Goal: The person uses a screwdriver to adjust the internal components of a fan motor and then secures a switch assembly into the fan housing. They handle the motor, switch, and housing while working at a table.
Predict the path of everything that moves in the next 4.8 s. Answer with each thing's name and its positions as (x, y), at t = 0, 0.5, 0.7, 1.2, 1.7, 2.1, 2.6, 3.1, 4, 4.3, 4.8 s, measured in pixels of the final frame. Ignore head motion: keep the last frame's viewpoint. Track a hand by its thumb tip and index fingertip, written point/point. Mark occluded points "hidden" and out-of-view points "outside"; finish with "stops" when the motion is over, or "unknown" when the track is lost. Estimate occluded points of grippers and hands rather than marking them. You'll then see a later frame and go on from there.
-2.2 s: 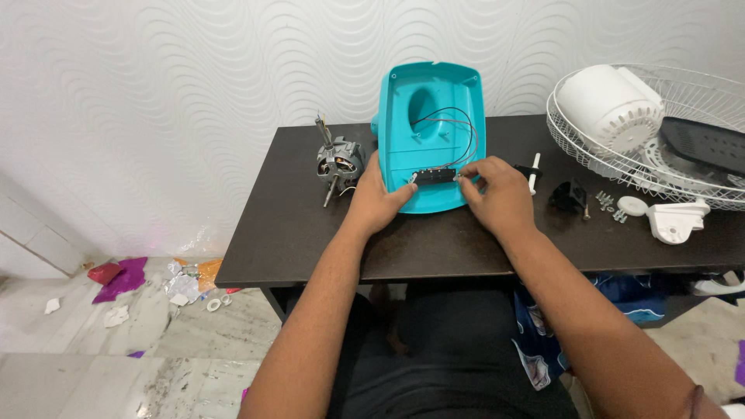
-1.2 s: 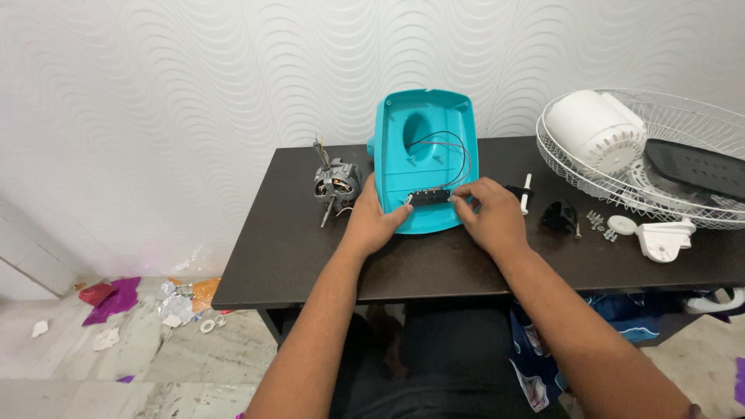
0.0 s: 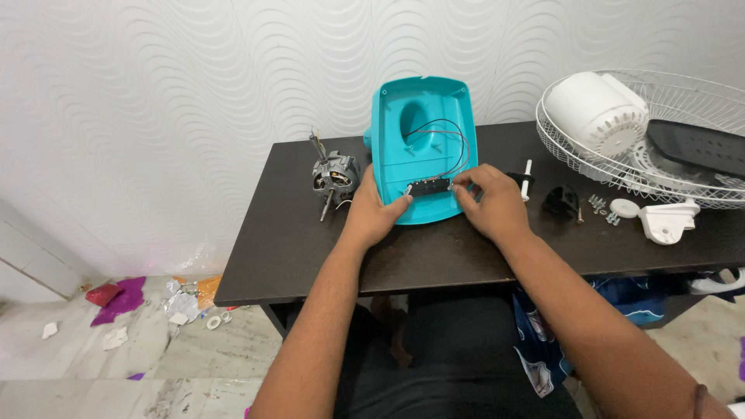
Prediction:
right hand: (455, 185)/(462, 185) (455, 185)/(464, 189) (460, 188)/(463, 184) (463, 195)/(461, 191) (463, 195)/(459, 188) (464, 196)/(461, 189) (465, 197)/(460, 196) (456, 194)/(462, 190) (456, 186)/(464, 187) (458, 180)/(465, 185) (559, 206)/(554, 201)

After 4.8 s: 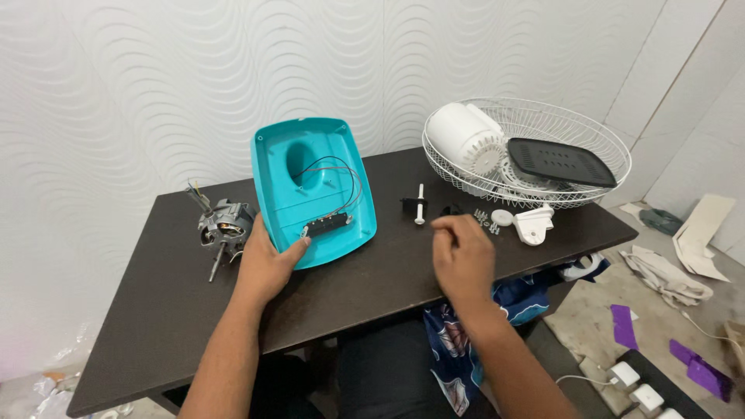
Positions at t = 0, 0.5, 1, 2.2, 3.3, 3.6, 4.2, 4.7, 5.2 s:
small silver screw: hidden hidden (495, 231) (494, 231) (301, 230) (298, 236) (299, 238) stops
left hand: (306, 242)/(280, 210) (305, 241)/(279, 207) (305, 241)/(278, 206) (306, 241)/(277, 204) (299, 246)/(268, 212) (300, 245)/(269, 212) (294, 247)/(268, 214) (275, 232)/(275, 214) (266, 231)/(278, 214)
right hand: (444, 229)/(439, 224) (508, 239)/(510, 230) (500, 238)/(499, 225) (502, 235)/(503, 230) (307, 234)/(301, 222) (303, 239)/(302, 228) (305, 243)/(302, 234) stops

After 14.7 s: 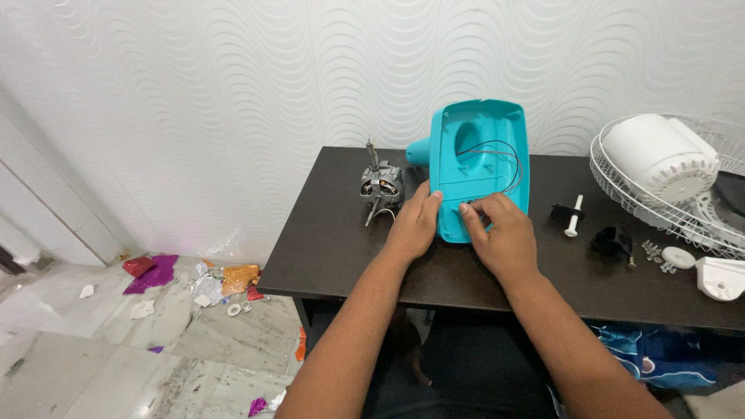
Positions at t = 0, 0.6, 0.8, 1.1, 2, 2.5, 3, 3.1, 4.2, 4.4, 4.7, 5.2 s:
teal plastic fan base housing: (480, 170) (481, 170) (481, 169) (483, 169) (485, 169) (483, 167) (479, 167) (479, 167) (479, 167) (479, 167) (479, 167) (464, 125)
left hand: (436, 192)/(442, 180) (436, 192)/(443, 180) (437, 192)/(444, 179) (438, 191)/(444, 179) (438, 191)/(444, 180) (449, 190)/(437, 177) (408, 177)/(410, 170) (401, 179)/(400, 172) (358, 211)/(350, 205) (376, 211)/(366, 201) (439, 211)/(414, 185) (418, 151)/(416, 146)
right hand: (461, 211)/(470, 210) (466, 212)/(472, 209) (464, 215)/(472, 213) (464, 215)/(469, 208) (464, 209)/(473, 211) (515, 249)/(516, 239) (525, 292)/(519, 280) (529, 295)/(519, 282) (525, 303)/(529, 272) (554, 318)/(557, 287) (576, 293)/(574, 286) (561, 285)/(572, 290)

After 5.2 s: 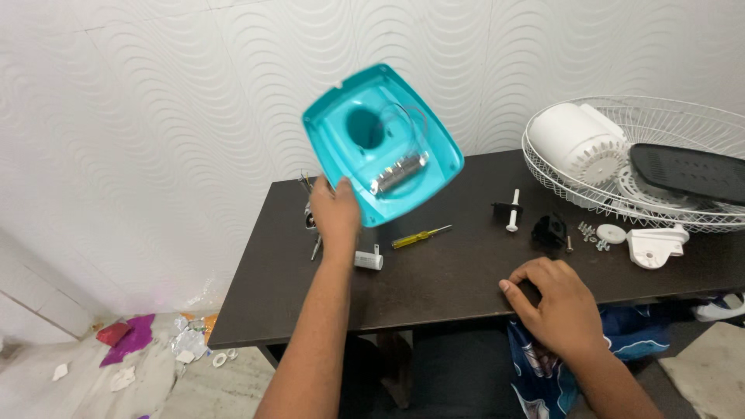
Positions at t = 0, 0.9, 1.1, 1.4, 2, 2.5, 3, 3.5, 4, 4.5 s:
teal plastic fan base housing: (383, 144) (384, 172) (384, 176) (385, 168) (384, 169) (395, 185) stops
yellow-handled screwdriver: (419, 236) (423, 239) (428, 256) (433, 269) (392, 281) (430, 228) (421, 238) (422, 239) stops
left hand: (345, 176)/(344, 171) (347, 201)/(338, 185) (345, 201)/(336, 186) (343, 199)/(334, 185) (343, 198)/(335, 185) (354, 205)/(345, 190) (371, 212)/(342, 188) (389, 232)/(347, 182) stops
right hand: (504, 284)/(517, 287) (409, 265)/(422, 244) (407, 275)/(425, 255) (412, 290)/(431, 275) (413, 292)/(387, 264) (425, 234)/(428, 227) (416, 238)/(418, 227) (419, 243)/(421, 233) (422, 238)/(425, 231) (417, 240)/(428, 235)

